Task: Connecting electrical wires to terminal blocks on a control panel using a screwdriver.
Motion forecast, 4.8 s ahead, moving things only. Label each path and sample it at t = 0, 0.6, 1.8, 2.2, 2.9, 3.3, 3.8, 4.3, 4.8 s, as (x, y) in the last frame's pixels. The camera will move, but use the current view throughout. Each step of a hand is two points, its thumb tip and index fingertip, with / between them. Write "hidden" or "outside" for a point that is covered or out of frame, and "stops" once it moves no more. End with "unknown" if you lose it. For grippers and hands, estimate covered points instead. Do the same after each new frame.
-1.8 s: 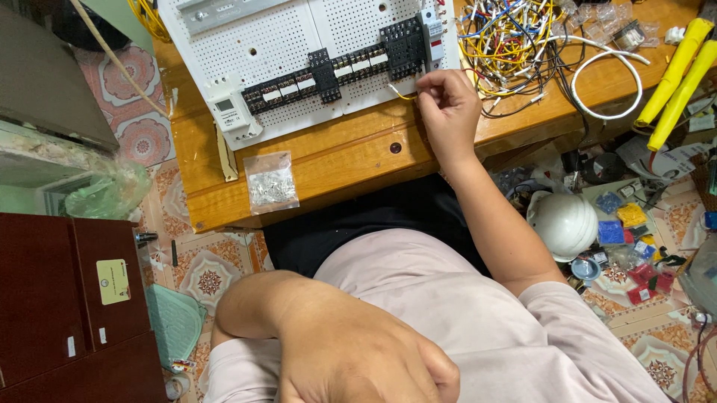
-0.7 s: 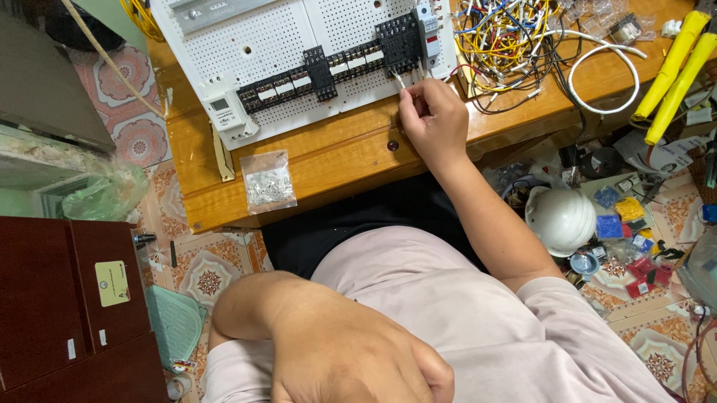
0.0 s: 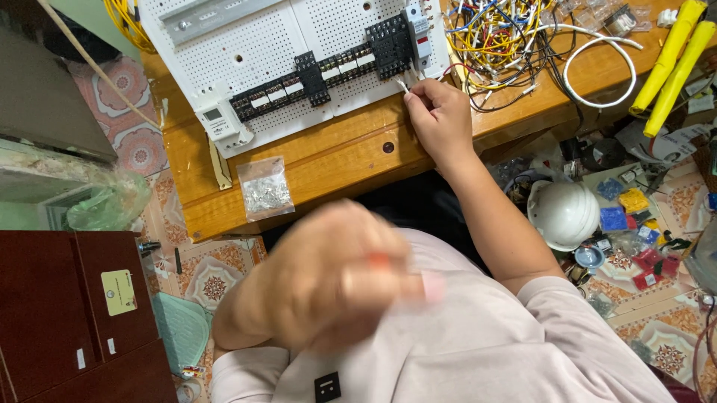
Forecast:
blue and orange screwdriver: (378, 261) (403, 51) (432, 51) (435, 47) (441, 39) (444, 34) (415, 35) (419, 32) (421, 32)
left hand: (354, 309)/(423, 292) (409, 56)/(415, 20) (434, 57)/(470, 44) (428, 69)/(480, 9) (483, 46)/(432, 11) (474, 40)/(465, 12) (456, 59)/(461, 23) (441, 46)/(461, 3) (440, 43)/(460, 13)
right hand: (410, 95)/(410, 103) (412, 92)/(413, 102) (413, 94)/(425, 110) (414, 94)/(423, 108) (408, 96)/(417, 104) (410, 95)/(413, 94) (411, 95)/(413, 83) (407, 90)/(415, 93) (411, 93)/(417, 95)

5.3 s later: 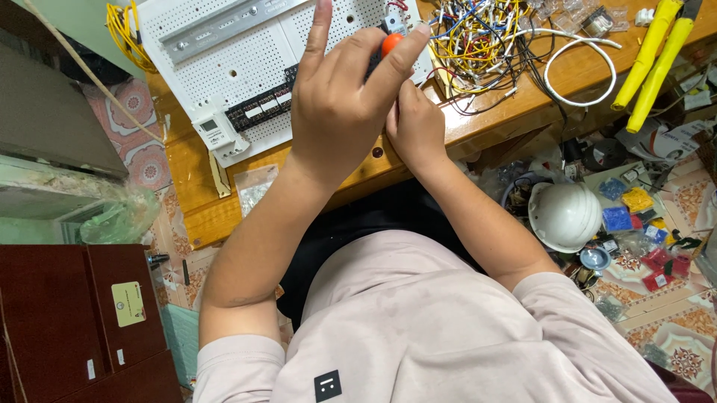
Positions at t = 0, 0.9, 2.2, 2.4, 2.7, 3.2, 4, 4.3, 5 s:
blue and orange screwdriver: (390, 46) (389, 54) (318, 158) (322, 154) (320, 148) (334, 145) (359, 229) (358, 224) (344, 173)
left hand: (388, 43)/(420, 28) (424, 80)/(437, 32) (280, 159)/(262, 145) (287, 158)/(273, 143) (285, 153)/(281, 139) (310, 152)/(298, 138) (329, 198)/(337, 182) (346, 212)/(341, 177) (327, 175)/(304, 166)
right hand: (397, 101)/(402, 103) (390, 94)/(395, 90) (396, 116)/(392, 102) (397, 116)/(391, 102) (418, 111)/(417, 95) (478, 104)/(482, 89) (482, 103)/(482, 87) (485, 97)/(482, 89) (477, 98)/(479, 91)

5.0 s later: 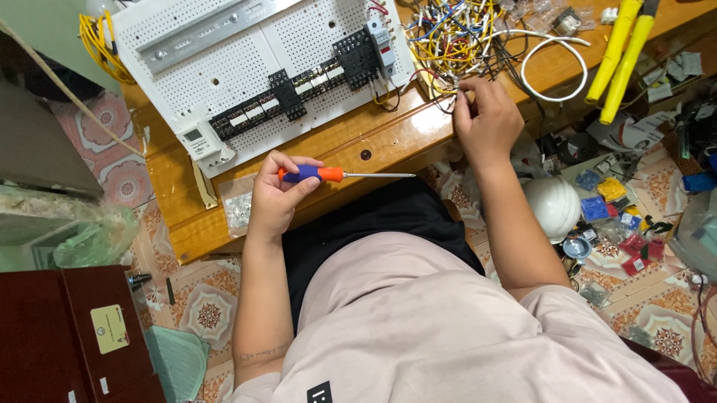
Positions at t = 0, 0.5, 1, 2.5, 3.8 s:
blue and orange screwdriver: (334, 175) (335, 175) (334, 175) (302, 155) (402, 20)
left hand: (318, 178)/(293, 170) (317, 180)/(296, 173) (317, 180)/(296, 172) (270, 153)/(242, 139) (397, 55)/(440, 1)
right hand: (460, 95)/(461, 89) (424, 78)/(429, 53) (418, 82)/(422, 83) (377, 117)/(374, 117) (392, 90)/(396, 97)

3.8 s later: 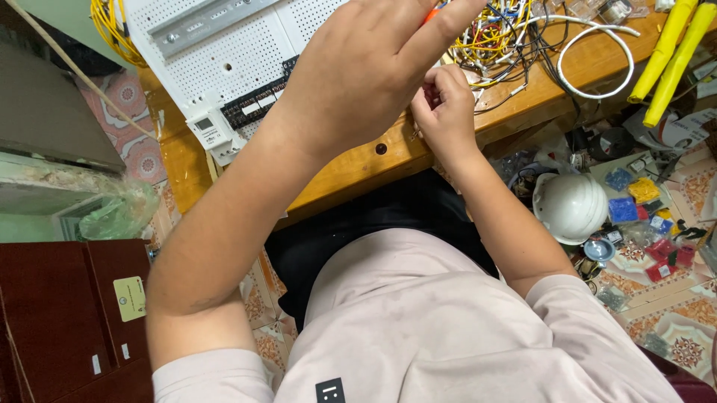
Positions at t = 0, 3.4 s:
left hand: (423, 54)/outside (377, 11)/(393, 34)

